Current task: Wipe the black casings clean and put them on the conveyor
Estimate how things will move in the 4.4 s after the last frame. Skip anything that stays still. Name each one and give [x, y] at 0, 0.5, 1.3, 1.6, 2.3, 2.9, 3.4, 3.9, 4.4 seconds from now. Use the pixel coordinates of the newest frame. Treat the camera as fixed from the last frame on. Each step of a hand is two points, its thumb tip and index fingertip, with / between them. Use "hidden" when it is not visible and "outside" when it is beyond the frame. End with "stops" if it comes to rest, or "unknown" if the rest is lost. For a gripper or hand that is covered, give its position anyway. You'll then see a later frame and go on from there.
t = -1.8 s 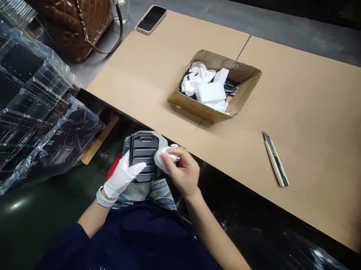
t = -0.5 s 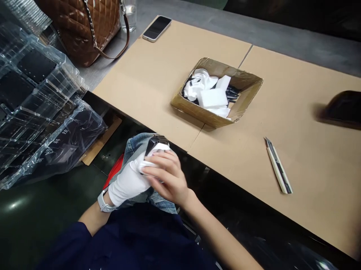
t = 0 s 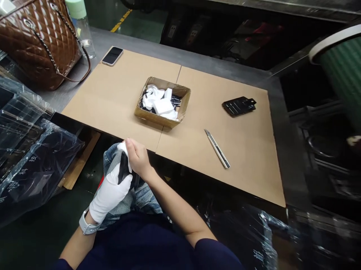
black ribbed casing: [125, 168] [126, 169] [124, 168] [114, 167] [83, 142] [98, 154] [98, 152] [97, 153] [96, 158]
white wiping cloth: [124, 150] [129, 151] [136, 175] [126, 176] [105, 170] [119, 143] [138, 143] [141, 151] [112, 159]
left hand: [131, 173]/[128, 152] [131, 178]/[130, 157] [122, 175]/[118, 168] [116, 174]/[113, 162] [70, 145]/[82, 135] [83, 152]/[97, 141] [86, 152]/[90, 145] [82, 149]/[87, 145] [97, 161]/[88, 152]
right hand: [126, 142]/[122, 153] [137, 139]/[132, 151] [143, 165]/[128, 163] [131, 173]/[123, 166] [101, 169]/[108, 172] [115, 133]/[115, 138] [134, 140]/[140, 135] [140, 143]/[139, 154] [112, 160]/[117, 159]

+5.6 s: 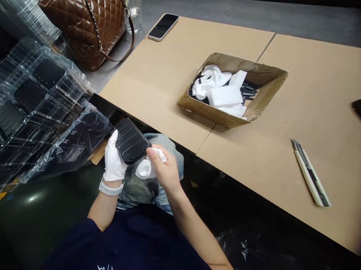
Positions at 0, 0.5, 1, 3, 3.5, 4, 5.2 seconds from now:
black ribbed casing: [131, 141] [137, 139] [129, 138] hidden [142, 155] hidden hidden
white wiping cloth: [148, 165] [161, 168] [156, 163] [157, 146] [162, 143] [161, 144] [155, 159]
right hand: [146, 148]/[147, 156] [159, 140]/[157, 153] [167, 141]/[155, 147] [149, 156]/[153, 139] [153, 145]/[159, 134] [163, 147]/[168, 142] [149, 172]/[144, 167]

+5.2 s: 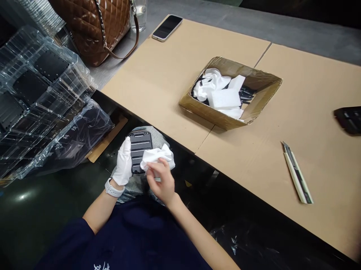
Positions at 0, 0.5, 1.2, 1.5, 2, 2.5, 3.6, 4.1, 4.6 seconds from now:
white wiping cloth: [157, 157] [156, 143] [157, 144] [158, 144] [158, 143] [157, 143] [157, 147] stops
right hand: [150, 169]/[147, 164] [150, 151]/[153, 140] [151, 150]/[149, 146] [149, 151]/[147, 144] [151, 150]/[151, 142] [149, 150]/[153, 140] [146, 155]/[141, 148] [144, 157]/[138, 150] [145, 158]/[143, 147]

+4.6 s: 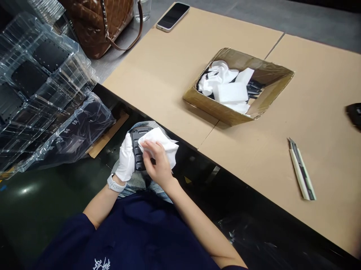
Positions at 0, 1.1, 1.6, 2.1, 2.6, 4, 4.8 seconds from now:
black ribbed casing: [139, 149] [143, 148] [144, 148] [144, 149] [144, 149] stops
right hand: [147, 153]/[145, 141] [155, 149]/[159, 139] [160, 136]/[160, 137] [159, 138]/[161, 133] [153, 141]/[157, 131] [158, 140]/[155, 130] [160, 143]/[158, 131]

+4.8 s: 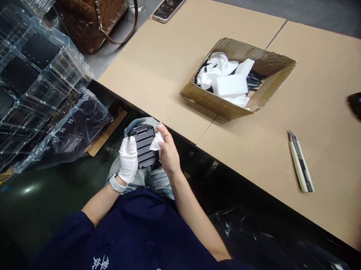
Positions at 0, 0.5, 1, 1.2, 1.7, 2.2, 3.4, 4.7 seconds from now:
black ribbed casing: [144, 146] [145, 146] [145, 146] [145, 146] [138, 145] [129, 144] [134, 151] [134, 146]
white wiping cloth: [157, 143] [156, 141] [155, 139] [157, 137] [167, 141] [136, 151] [146, 156] [144, 145]
right hand: [158, 140]/[156, 128] [151, 140]/[155, 125] [153, 140]/[156, 123] [157, 137]/[157, 123] [167, 135]/[166, 135] [134, 158]/[128, 156] [142, 157]/[140, 156] [142, 140]/[141, 141]

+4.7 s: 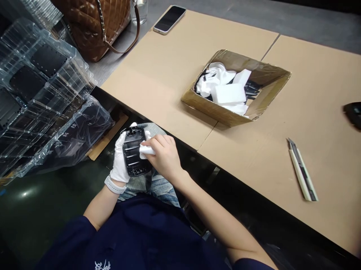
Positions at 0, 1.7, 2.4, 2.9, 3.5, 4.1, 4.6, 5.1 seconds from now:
black ribbed casing: [135, 151] [135, 154] [124, 157] outside hidden hidden hidden hidden
white wiping cloth: [146, 151] [154, 180] [148, 181] [134, 171] [134, 177] [334, 151] outside [219, 166]
black ribbed casing: [353, 116] [353, 116] [353, 116] [353, 116] [353, 116] [353, 116] outside [185, 112]
left hand: [125, 132]/[136, 124] [119, 133]/[136, 125] [93, 156]/[100, 152] outside outside [167, 169]/[178, 167] [167, 167]/[179, 165] [153, 134]/[164, 123]
right hand: [144, 146]/[143, 147] [153, 168]/[149, 167] [133, 160]/[139, 176] [128, 155]/[127, 165] [129, 161]/[131, 170] outside outside [232, 129]/[233, 152]

